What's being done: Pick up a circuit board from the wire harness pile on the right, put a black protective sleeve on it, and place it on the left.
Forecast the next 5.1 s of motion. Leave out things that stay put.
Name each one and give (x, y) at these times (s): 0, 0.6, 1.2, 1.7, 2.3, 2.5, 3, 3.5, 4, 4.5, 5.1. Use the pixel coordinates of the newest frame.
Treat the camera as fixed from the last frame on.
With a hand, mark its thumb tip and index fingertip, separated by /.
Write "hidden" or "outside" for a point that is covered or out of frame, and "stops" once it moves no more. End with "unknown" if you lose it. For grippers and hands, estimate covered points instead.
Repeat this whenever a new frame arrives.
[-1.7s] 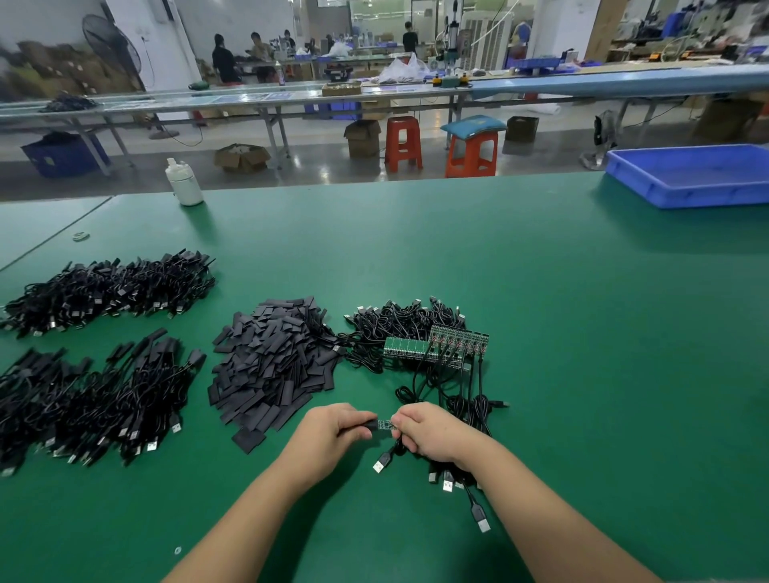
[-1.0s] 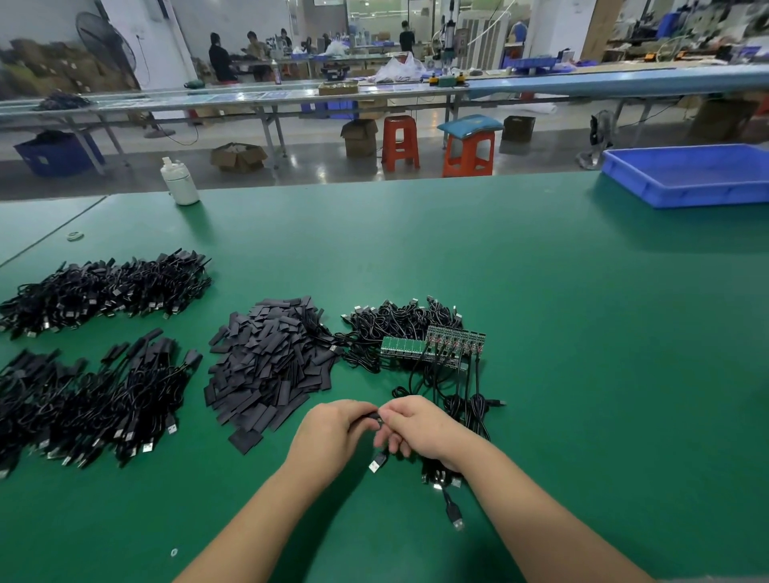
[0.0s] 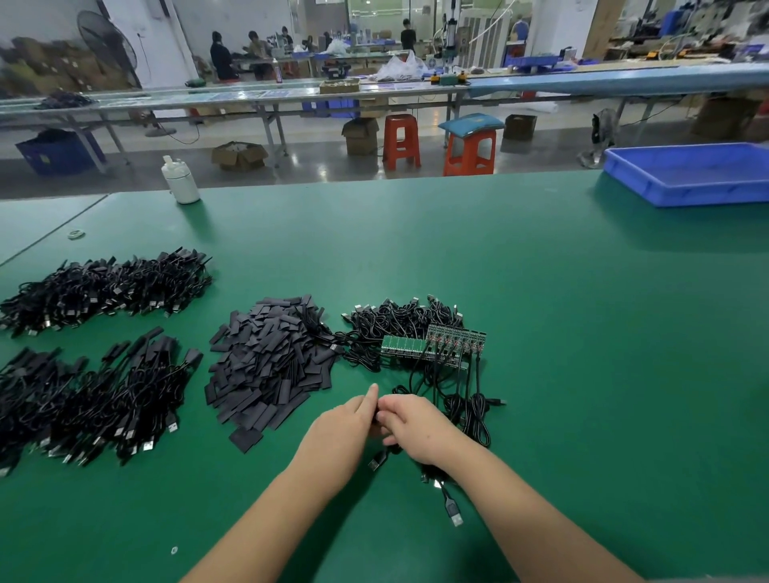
small circuit board with black USB cable: (377, 417) (388, 387) (170, 380) (176, 388) hidden hidden hidden hidden hidden hidden hidden
black protective sleeve: (376, 416) (399, 342) (191, 362) (192, 359) hidden hidden hidden hidden hidden hidden hidden
strip of circuit boards with USB cables: (457, 340) (457, 340) (440, 337) (443, 340) (446, 342) (442, 342) (451, 347) (461, 352) stops
small circuit board with black USB cable: hidden hidden hidden hidden (428, 339) (424, 338) (384, 355) (378, 374) (388, 371) (384, 366) (351, 398)
left hand: (352, 431)/(375, 374) (391, 411)/(398, 424) (184, 382)/(149, 374) (252, 372)/(251, 356) (427, 343)/(423, 356) (421, 337)/(418, 347) (388, 336)/(385, 340) (363, 351)/(367, 357) (376, 349)/(383, 341) (376, 341)/(374, 339) (294, 410)/(291, 405)
right hand: (379, 412)/(374, 426) (395, 358)/(382, 353) (434, 342)/(438, 315) (441, 329)/(436, 329) (438, 331)/(432, 334) (438, 328)/(431, 332) (400, 346)/(381, 342) (420, 383)/(409, 391) (416, 397)/(424, 405) (392, 345)/(373, 360) (362, 402)/(360, 417)

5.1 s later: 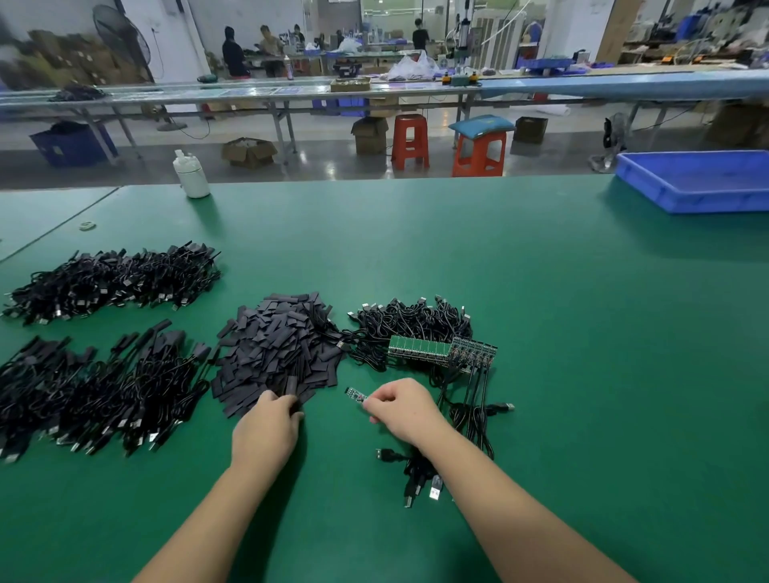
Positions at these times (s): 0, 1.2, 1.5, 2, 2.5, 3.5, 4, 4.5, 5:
small circuit board with black USB cable: (358, 397) (383, 411) (386, 416) (384, 417) (380, 422) stops
black protective sleeve: (291, 387) (329, 407) (347, 421) (358, 425) (354, 428) (364, 425) (369, 424) (379, 422) (382, 424)
left hand: (300, 407)/(297, 402) (344, 402)/(356, 401) (358, 426)/(361, 400) (363, 435)/(371, 421) (366, 440)/(371, 417) (364, 438)/(371, 402) (366, 436)/(378, 404) (385, 425)/(382, 411) (382, 428)/(383, 420)
right hand: (369, 401)/(366, 416) (400, 418)/(393, 411) (403, 421)/(391, 409) (401, 421)/(386, 415) (395, 423)/(383, 418) (391, 426)/(381, 418) (393, 422)/(383, 414) (391, 426)/(385, 420) (391, 426)/(385, 421)

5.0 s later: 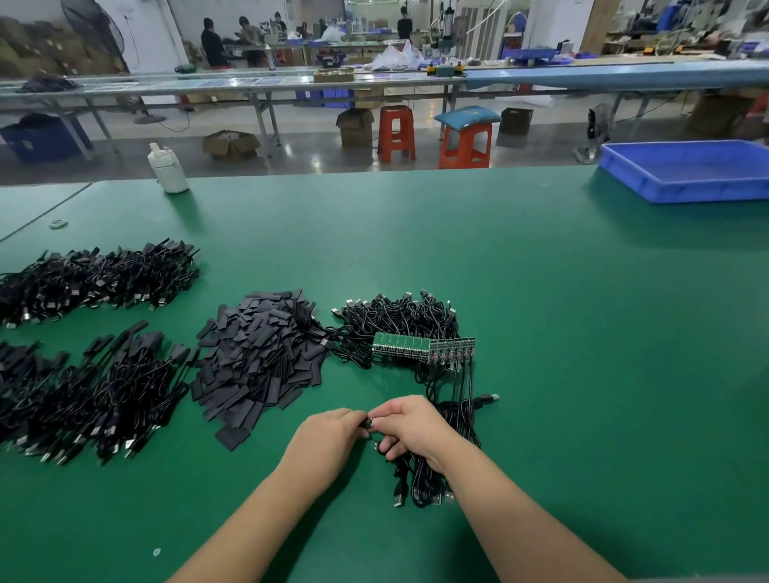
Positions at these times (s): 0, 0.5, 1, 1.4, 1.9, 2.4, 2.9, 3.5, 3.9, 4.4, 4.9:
strip of circuit boards with USB cables: (452, 351) (452, 351) (452, 351) (452, 351) (452, 351) (452, 351) (452, 351) (452, 351) (433, 347) stops
small circuit board with black USB cable: (368, 423) (373, 424) (364, 405) (349, 391) (167, 387) (166, 369) (165, 361) (159, 370) (154, 378) stops
black protective sleeve: (364, 423) (370, 424) (358, 399) (354, 343) (178, 357) (183, 349) (182, 346) (174, 346) (168, 347) stops
left hand: (366, 426)/(368, 418) (369, 425)/(370, 413) (350, 417)/(354, 371) (356, 425)/(367, 432) (190, 390)/(185, 389) (175, 394)/(171, 388) (164, 388)/(171, 358) (199, 362)/(207, 337) (379, 348)/(387, 341) (421, 347)/(415, 357) (418, 345)/(415, 353)
right hand: (376, 424)/(370, 418) (381, 422)/(371, 415) (370, 408)/(362, 409) (360, 356)/(346, 357) (351, 430)/(360, 387) (353, 435)/(362, 392) (353, 436)/(362, 393) (352, 434)/(361, 392) (421, 326)/(424, 304) (430, 335)/(423, 337) (431, 335)/(424, 337)

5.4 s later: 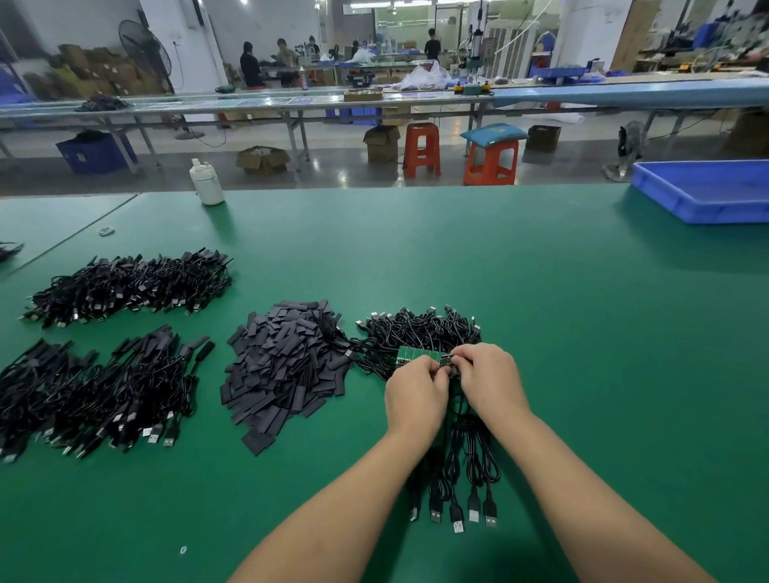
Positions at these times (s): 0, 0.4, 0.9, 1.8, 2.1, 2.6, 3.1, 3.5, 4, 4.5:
strip of circuit boards with USB cables: (455, 363) (460, 365) (461, 366) (483, 372) stops
small circuit board with black USB cable: (442, 364) (404, 353) (321, 310) (394, 358) (405, 353) (390, 354) (369, 372) (375, 393) (396, 364) (397, 380)
black protective sleeve: hidden hidden hidden hidden hidden hidden hidden (316, 405) (329, 421) (358, 381)
left hand: (442, 363)/(441, 377) (407, 351)/(407, 365) (322, 308)/(325, 323) (394, 348)/(392, 360) (413, 349)/(406, 364) (398, 356)/(393, 368) (343, 359)/(346, 371) (315, 410)/(316, 402) (329, 425)/(328, 419) (365, 385)/(373, 366)
right hand: (459, 355)/(450, 356) (464, 348)/(456, 351) (463, 353)/(453, 351) (417, 396)/(409, 393) (420, 395)/(420, 395) (441, 391)/(424, 385) (378, 374)/(370, 381) (389, 394)/(378, 393) (410, 377)/(398, 368) (413, 374)/(401, 381)

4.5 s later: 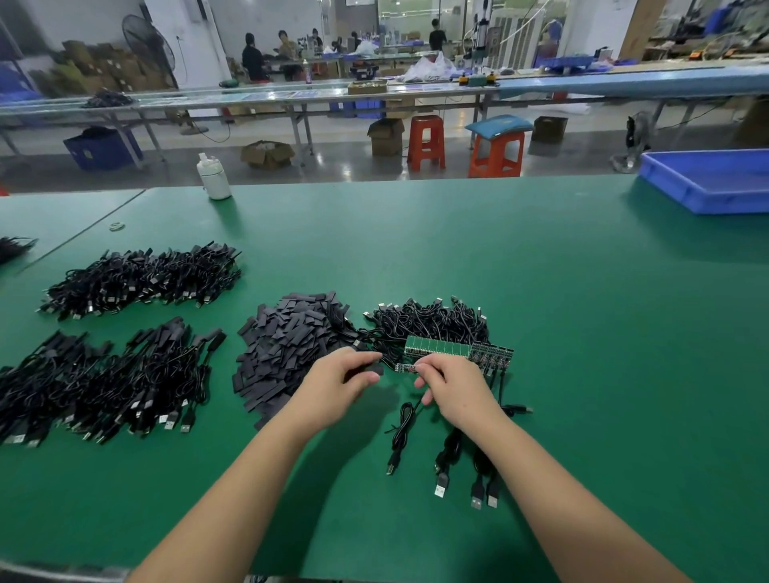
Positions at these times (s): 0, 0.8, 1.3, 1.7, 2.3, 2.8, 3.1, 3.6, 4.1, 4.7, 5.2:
small circuit board with black USB cable: (406, 368) (407, 373) (407, 382) (410, 386) (409, 383) (413, 388) (415, 386) (411, 386) (412, 390) (433, 380) (194, 368)
black protective sleeve: (368, 368) (388, 371) (388, 379) (396, 388) (403, 383) (408, 388) (411, 386) (408, 386) (408, 390) (445, 309) (209, 347)
left hand: (375, 372)/(383, 354) (388, 374)/(395, 359) (392, 382)/(396, 363) (393, 390)/(403, 374) (401, 384)/(409, 373) (404, 391)/(412, 382) (405, 390)/(415, 377) (395, 391)/(403, 373) (385, 400)/(406, 369) (432, 413)/(438, 414) (201, 360)/(196, 357)
right hand: (421, 361)/(410, 368) (419, 368)/(409, 378) (414, 374)/(411, 395) (415, 377)/(411, 397) (411, 379)/(402, 389) (416, 378)/(405, 393) (415, 378)/(403, 388) (416, 387)/(408, 383) (414, 389)/(407, 393) (437, 329)/(431, 322) (478, 350)/(477, 328)

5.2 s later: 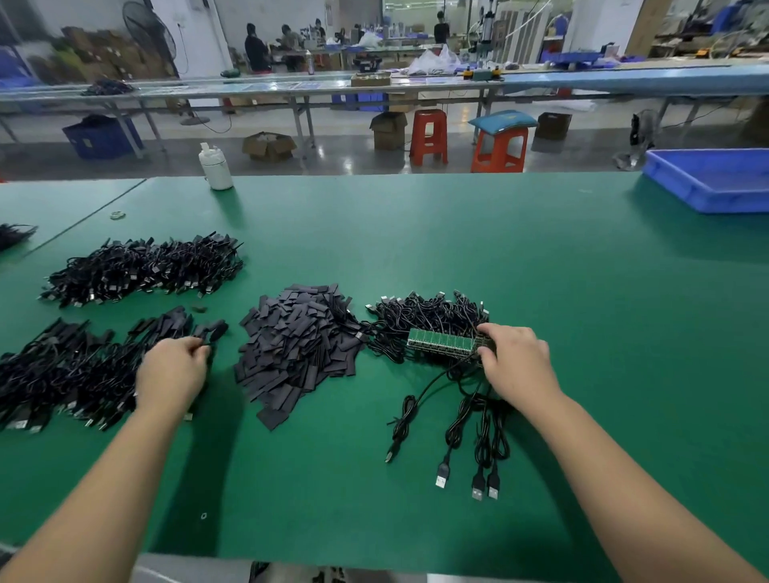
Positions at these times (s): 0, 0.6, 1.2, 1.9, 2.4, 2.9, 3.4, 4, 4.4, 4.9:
strip of circuit boards with USB cables: (483, 344) (483, 348) (473, 335) (502, 342) stops
small circuit board with black USB cable: hidden hidden (461, 333) (416, 290) (408, 326) (403, 389) (405, 389) (405, 391) (407, 392) (400, 404)
black protective sleeve: hidden hidden hidden hidden hidden hidden (275, 408) (264, 414) (255, 421) (310, 427)
left hand: (203, 349)/(198, 346) (356, 340)/(368, 325) (460, 332)/(459, 344) (423, 291)/(425, 294) (406, 315)/(396, 334) (289, 399)/(289, 397) (287, 414)/(266, 408) (280, 420)/(257, 413) (267, 429)/(252, 414) (333, 437)/(314, 424)
right hand: (482, 344)/(481, 322) (484, 336)/(480, 335) (470, 329)/(465, 330) (436, 308)/(420, 305) (408, 324)/(400, 332) (416, 390)/(411, 405) (418, 391)/(407, 383) (416, 394)/(406, 388) (418, 396)/(407, 390) (414, 402)/(405, 415)

